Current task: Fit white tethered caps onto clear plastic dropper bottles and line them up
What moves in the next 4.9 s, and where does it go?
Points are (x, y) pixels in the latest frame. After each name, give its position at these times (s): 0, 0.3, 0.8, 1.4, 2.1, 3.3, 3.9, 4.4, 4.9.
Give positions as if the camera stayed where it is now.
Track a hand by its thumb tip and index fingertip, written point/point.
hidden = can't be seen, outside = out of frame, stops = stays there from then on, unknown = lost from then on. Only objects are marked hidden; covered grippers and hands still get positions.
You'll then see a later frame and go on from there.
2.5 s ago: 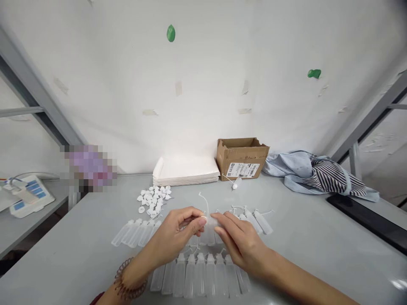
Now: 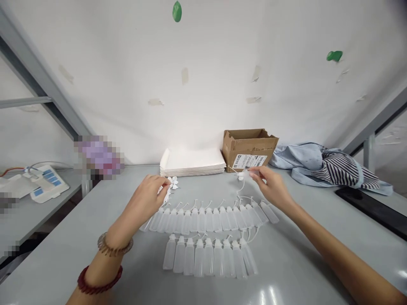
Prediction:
clear plastic dropper bottle: (249, 258) (249, 258) (249, 258) (249, 258) (255, 257) (222, 223) (222, 226) (221, 222) (219, 210)
small white cap: hidden hidden hidden hidden hidden (212, 197) (216, 206) (214, 207) (211, 203)
left hand: (170, 184)/(173, 188) (172, 187)/(176, 184) (174, 189)/(176, 194) (174, 192)/(175, 193) (174, 192)/(178, 192) (213, 196)/(212, 185) (218, 206)/(216, 205) (217, 205)/(212, 206) (214, 203)/(212, 201)
right hand: (252, 173)/(249, 173) (252, 177)/(249, 178) (264, 166)/(260, 166) (250, 274)/(238, 241) (259, 276)/(245, 233) (222, 235)/(217, 209) (223, 239)/(217, 220) (225, 236)/(219, 224) (232, 223)/(223, 215)

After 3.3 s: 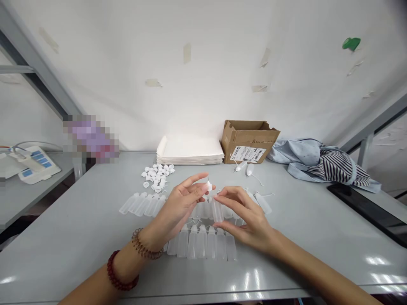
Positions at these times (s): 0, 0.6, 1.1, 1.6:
clear plastic dropper bottle: (218, 211) (217, 213) (216, 210) (216, 198)
small white cap: (209, 186) (212, 195) (211, 195) (207, 192)
left hand: (209, 185)/(210, 174) (214, 194)/(212, 194) (213, 194)/(209, 194) (211, 192)/(209, 190)
right hand: (217, 223)/(213, 198) (218, 226)/(213, 208) (220, 223)/(215, 212) (228, 212)/(219, 204)

